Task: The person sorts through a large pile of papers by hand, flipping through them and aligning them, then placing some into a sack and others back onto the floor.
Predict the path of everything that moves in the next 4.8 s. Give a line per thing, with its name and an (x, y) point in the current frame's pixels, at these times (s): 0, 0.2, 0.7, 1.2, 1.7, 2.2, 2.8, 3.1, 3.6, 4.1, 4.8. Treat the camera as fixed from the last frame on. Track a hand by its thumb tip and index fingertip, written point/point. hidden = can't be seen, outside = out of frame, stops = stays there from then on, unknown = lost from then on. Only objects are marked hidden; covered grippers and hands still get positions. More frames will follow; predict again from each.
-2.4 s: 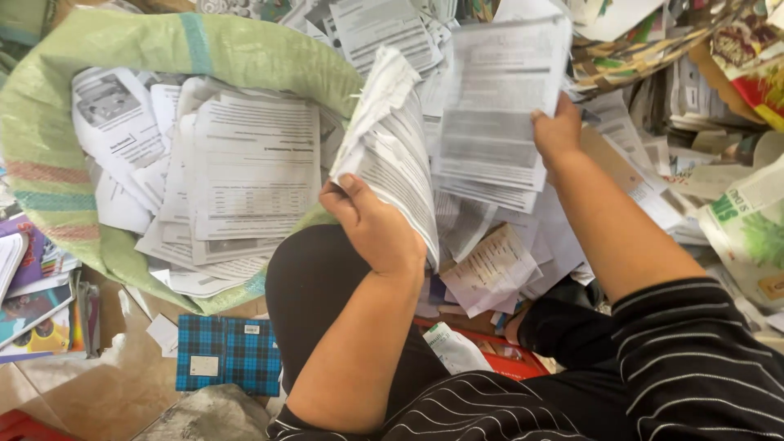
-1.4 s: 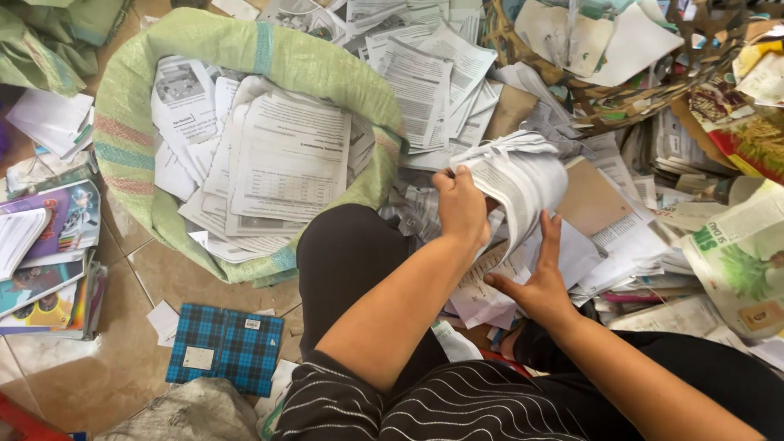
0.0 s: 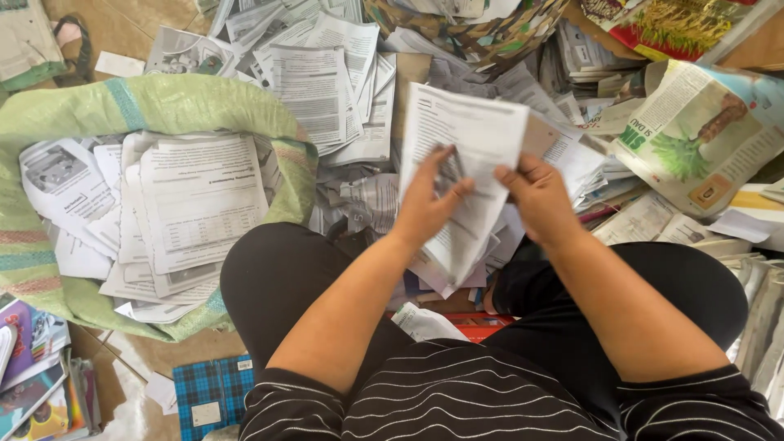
printed textbook page bundle: (459, 172) (491, 157) (481, 190) (481, 188) (482, 190) (481, 180) (479, 143) (466, 175) (477, 209) (467, 223) (447, 231)
left hand: (463, 180)/(437, 146) (468, 191)/(472, 162) (465, 189)/(484, 184) (463, 196)/(478, 181) (463, 198)/(480, 182) (469, 198)/(472, 194) (350, 143)/(349, 141) (413, 168)/(413, 162) (459, 185)/(426, 137) (473, 198)/(461, 200) (401, 159)/(398, 176)
right hand: (501, 170)/(494, 158) (478, 185)/(476, 170) (481, 193)/(493, 147) (470, 216)/(491, 145) (475, 219)/(490, 146) (486, 187)/(480, 157) (609, 128)/(613, 117) (537, 139)/(560, 98) (486, 187)/(489, 179) (472, 194)/(482, 198) (541, 145)/(534, 163)

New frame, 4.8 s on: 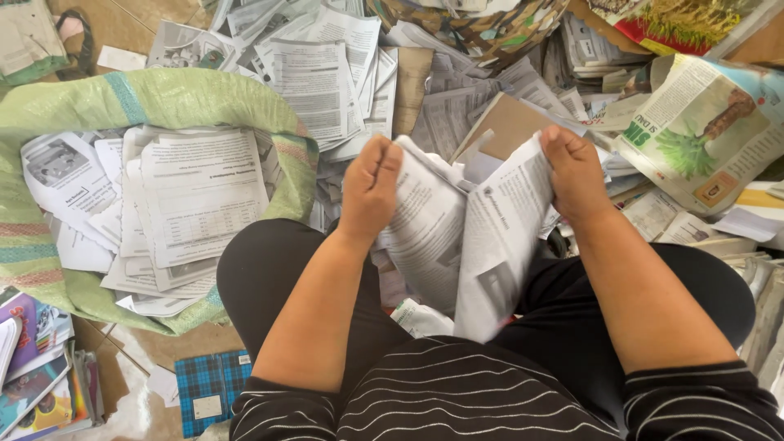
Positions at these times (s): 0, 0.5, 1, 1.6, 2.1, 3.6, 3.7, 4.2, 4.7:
printed textbook page bundle: (447, 227) (416, 235) (414, 196) (360, 182) (410, 237) (474, 188) (475, 199) stops
section of printed pages with a photo: (502, 239) hidden hidden (647, 88) (421, 64) (292, 17) stops
left hand: (401, 152)/(399, 170) (398, 145)/(393, 162) (361, 124)/(351, 148) (289, 119)/(295, 147) (422, 150)/(408, 159) (495, 206)/(487, 140) (497, 213)/(487, 141) stops
right hand: (546, 140)/(537, 158) (480, 216)/(463, 173) (453, 236)/(456, 212) (613, 129)/(617, 120) (472, 90)/(476, 73) (491, 189)/(485, 147) stops

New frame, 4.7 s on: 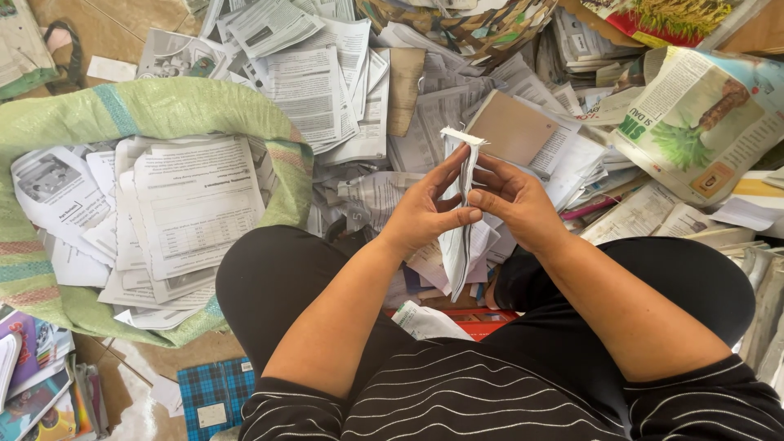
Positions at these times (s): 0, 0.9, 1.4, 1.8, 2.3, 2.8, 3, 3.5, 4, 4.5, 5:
printed textbook page bundle: (458, 206) (461, 210) (455, 228) (444, 236) (447, 252) (423, 217) (410, 187) (402, 154) (448, 185) (451, 191) (453, 191)
left hand: (477, 218)/(466, 148) (462, 203)/(460, 152) (441, 192)/(439, 185) (454, 198)/(443, 195) (446, 179)/(434, 190) (337, 136)/(335, 147) (281, 125)/(285, 149) (363, 143)/(361, 145) (466, 192)/(456, 156) (468, 201)/(454, 157) (464, 201)/(455, 159)
right hand: (475, 196)/(469, 154) (481, 184)/(482, 186) (484, 193)/(479, 195) (461, 197)/(460, 197) (481, 176)/(477, 178) (541, 151)/(537, 138) (625, 116)/(627, 109) (522, 147)/(531, 139) (475, 177)/(465, 163) stops

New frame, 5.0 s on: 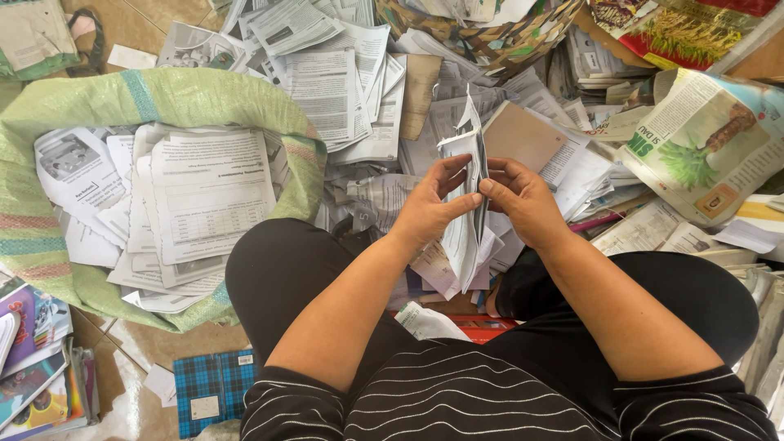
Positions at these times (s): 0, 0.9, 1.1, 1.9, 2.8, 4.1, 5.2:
printed textbook page bundle: (466, 190) (464, 233) (465, 227) (457, 238) (497, 213) (402, 122) (309, 57)
left hand: (477, 200)/(469, 158) (461, 212)/(455, 183) (446, 198)/(442, 186) (461, 174)/(448, 182) (349, 125)/(351, 139) (393, 152)/(388, 141) (376, 151)/(374, 144)
right hand: (487, 182)/(480, 165) (491, 193)/(477, 181) (491, 198)/(474, 182) (479, 193)/(480, 197) (652, 120)/(656, 134) (428, 105)/(427, 88) (496, 215)/(512, 214)

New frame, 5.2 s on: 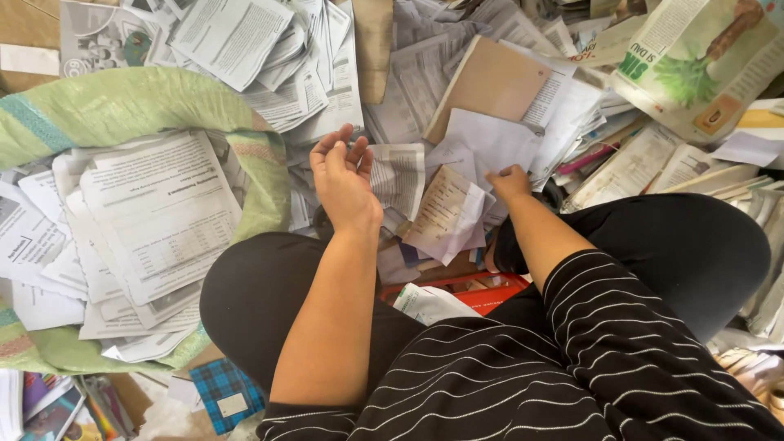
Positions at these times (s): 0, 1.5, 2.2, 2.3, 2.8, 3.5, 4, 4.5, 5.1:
coverless lined notebook: (446, 214) (458, 155) (437, 166) (436, 166) (428, 167) (434, 176) (451, 152) (455, 134) (480, 148)
left hand: (338, 146)/(334, 137) (456, 185)/(408, 136) (393, 141)/(429, 146) (390, 141)/(426, 144) (367, 143)/(401, 137) (383, 146)/(418, 142) (461, 163)/(406, 129) (400, 137)/(341, 129) (417, 147)/(393, 118)
right hand: (485, 178)/(502, 174) (488, 160)/(484, 152) (482, 157)/(466, 124) (486, 154)/(467, 126) (482, 164)/(464, 148) (482, 151)/(468, 145) (488, 140)/(488, 138) (538, 110)/(531, 104) (566, 117)/(554, 101)

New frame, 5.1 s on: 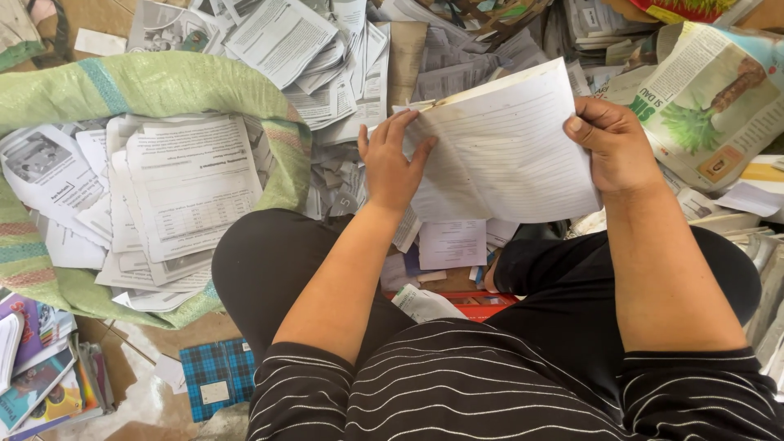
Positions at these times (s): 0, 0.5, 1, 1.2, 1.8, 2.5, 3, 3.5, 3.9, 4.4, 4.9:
coverless lined notebook: (490, 153) (496, 147) (459, 149) (455, 140) (456, 174) (458, 167) (464, 179) (463, 180) stops
left hand: (432, 141)/(414, 114) (431, 140)/(416, 128) (448, 166)/(436, 157) (449, 180)/(440, 172) (450, 191)/(444, 181) (444, 167)/(439, 169) (456, 182)/(449, 183) (453, 181)/(448, 182) (453, 180)/(445, 185) stops
right hand: (566, 122)/(556, 109) (582, 116)/(576, 101) (533, 122)/(529, 137) (461, 158)/(455, 179) (461, 174)/(456, 183) (476, 168)/(472, 176) (457, 174)/(470, 172) (460, 178)/(470, 172) (456, 182)/(468, 175) (460, 174)/(474, 176) (463, 175)/(475, 176)

